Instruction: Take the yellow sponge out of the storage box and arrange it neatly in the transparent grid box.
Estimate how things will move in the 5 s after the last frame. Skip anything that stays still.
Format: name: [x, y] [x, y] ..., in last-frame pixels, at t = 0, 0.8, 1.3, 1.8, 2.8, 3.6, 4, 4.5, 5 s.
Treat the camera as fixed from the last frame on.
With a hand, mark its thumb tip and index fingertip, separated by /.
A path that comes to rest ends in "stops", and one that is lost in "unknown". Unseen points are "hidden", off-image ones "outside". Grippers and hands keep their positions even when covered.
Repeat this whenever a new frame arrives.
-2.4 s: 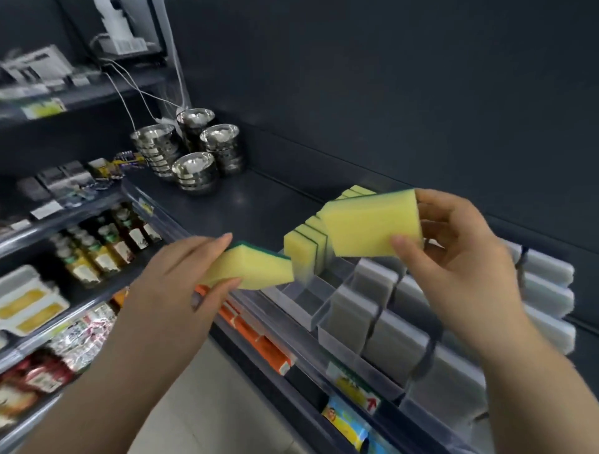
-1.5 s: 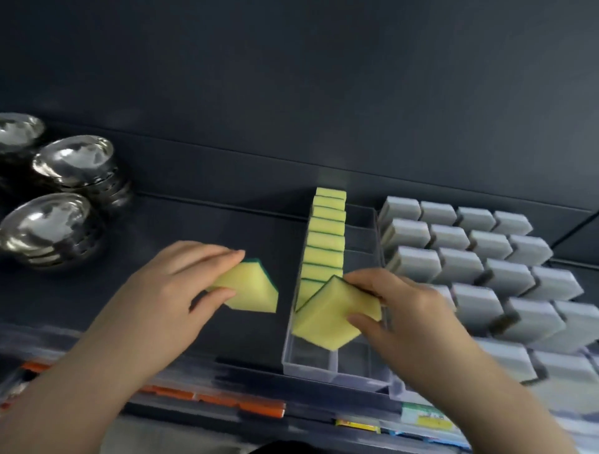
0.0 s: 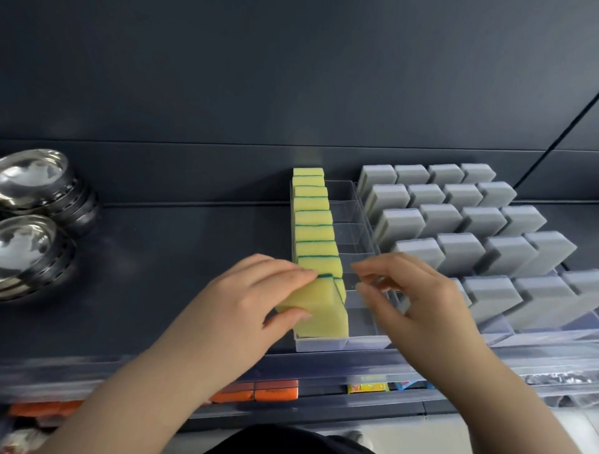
yellow sponge with green backing: [316, 305] [327, 304] [326, 322] [331, 328] stops
left hand: [312, 315]/[315, 274] [318, 324]/[323, 286] [306, 336]/[306, 324] [335, 295]/[341, 264] outside outside outside outside outside
right hand: [360, 288]/[351, 269] [335, 310]/[334, 277] [338, 335]/[336, 308] [371, 305]/[362, 263] outside outside outside outside outside

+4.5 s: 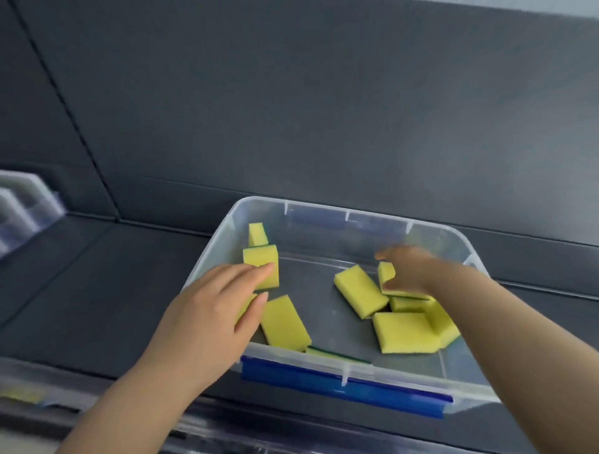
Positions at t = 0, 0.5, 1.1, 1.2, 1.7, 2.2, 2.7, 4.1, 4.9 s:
yellow sponge with green backing: [393, 279] [399, 266] [413, 310] [410, 300] [367, 281] [259, 281] outside outside outside
yellow sponge with green backing: [261, 265] [263, 268] [265, 272] [265, 273] [281, 270] [123, 286] outside outside outside
left hand: [262, 294]/[271, 269] [283, 262]/[294, 240] [259, 260]/[276, 247] [265, 263]/[282, 243] [278, 277]/[292, 228] [105, 317]/[107, 244] outside outside outside
right hand: [381, 284]/[373, 249] [376, 278]/[376, 237] [404, 317]/[425, 286] [408, 310]/[425, 280] [369, 288]/[388, 269] [268, 308]/[292, 277] outside outside outside

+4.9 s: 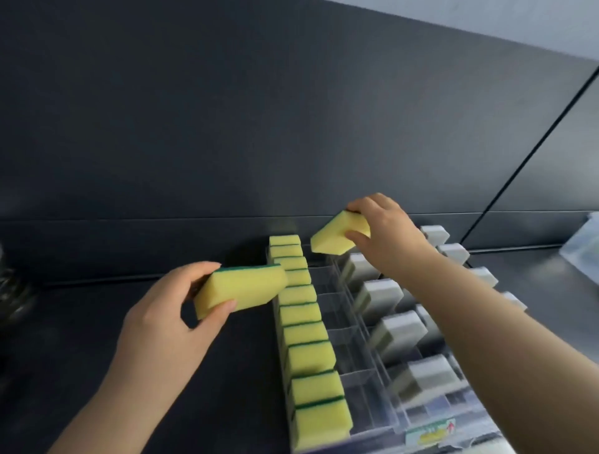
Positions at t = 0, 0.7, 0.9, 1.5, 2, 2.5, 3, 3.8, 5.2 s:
yellow sponge with green backing: [339, 233] [320, 239] [319, 240] [315, 250] [323, 247] stops
yellow sponge with green backing: [241, 288] [241, 294] [252, 298] [268, 292] [292, 260] [336, 243] [329, 249] [320, 263] [324, 270]
left hand: [231, 317]/[222, 270] [234, 324]/[217, 275] [247, 324]/[225, 274] [264, 318]/[245, 275] [281, 278]/[279, 232] [333, 234]/[338, 211] [325, 241]/[322, 223] [305, 253]/[314, 246] outside/[395, 434]
right hand: [346, 230]/[346, 204] [327, 229]/[315, 215] [320, 231]/[310, 217] [321, 239]/[308, 229] [337, 203]/[333, 190] [364, 229]/[353, 214] [354, 236]/[339, 224] [339, 248]/[319, 247] outside/[451, 396]

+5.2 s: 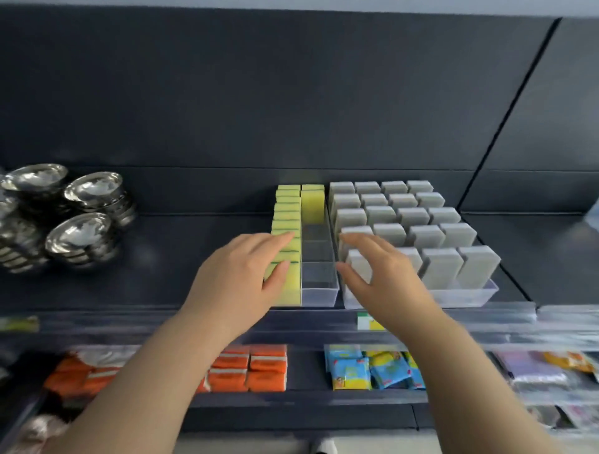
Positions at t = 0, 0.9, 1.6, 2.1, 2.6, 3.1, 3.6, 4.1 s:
left hand: [284, 262]/[290, 233] outside outside outside outside outside outside outside
right hand: [338, 263]/[338, 232] outside outside outside outside outside outside outside

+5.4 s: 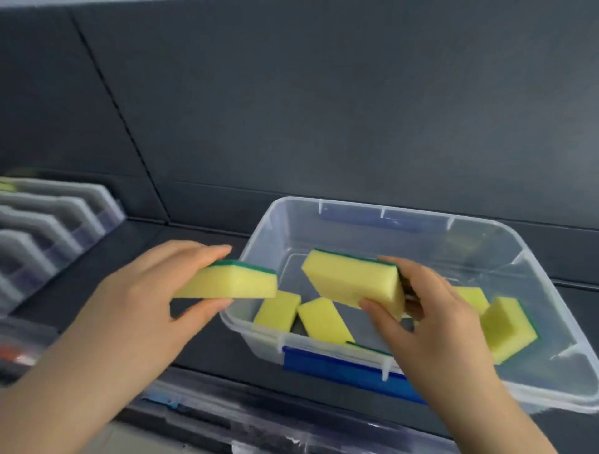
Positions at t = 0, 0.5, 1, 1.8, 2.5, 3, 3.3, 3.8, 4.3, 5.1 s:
yellow sponge with green backing: [353, 280] outside outside outside outside outside outside outside outside outside
yellow sponge with green backing: [227, 281] outside outside outside outside outside outside outside outside outside
left hand: [233, 306]/[234, 257] outside outside outside outside outside outside outside outside outside
right hand: [359, 307]/[371, 263] [4, 443]/outside outside outside outside outside outside outside outside outside

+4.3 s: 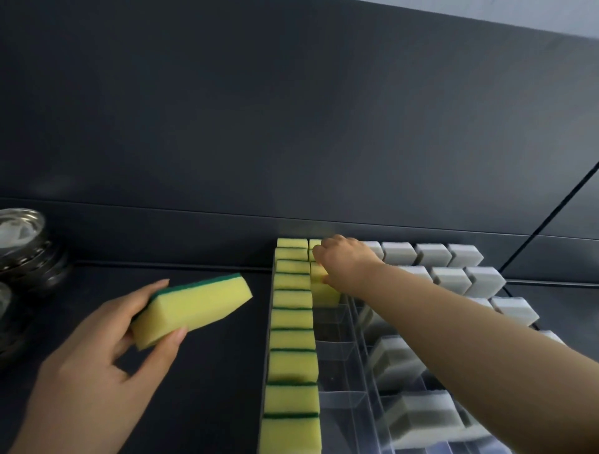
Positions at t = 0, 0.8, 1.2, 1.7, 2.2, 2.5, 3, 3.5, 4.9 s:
yellow sponge with green backing: [324, 284] [331, 266] stops
yellow sponge with green backing: [192, 308] [333, 256] [339, 272] [336, 278] [335, 281] [336, 285] [330, 295] [331, 297] outside
left hand: [175, 343]/[166, 280] [328, 253]/[335, 211] [335, 266]/[339, 235] [329, 274]/[336, 247] [331, 278]/[334, 254] [330, 279]/[337, 257] [326, 278]/[325, 270] [323, 280]/[324, 277] outside
right hand: [324, 268]/[316, 253] [355, 235]/[345, 220] [356, 253]/[342, 239] [351, 263]/[339, 251] [348, 267]/[337, 259] [361, 251]/[333, 251] [358, 251]/[326, 256] [337, 272]/[324, 269] outside

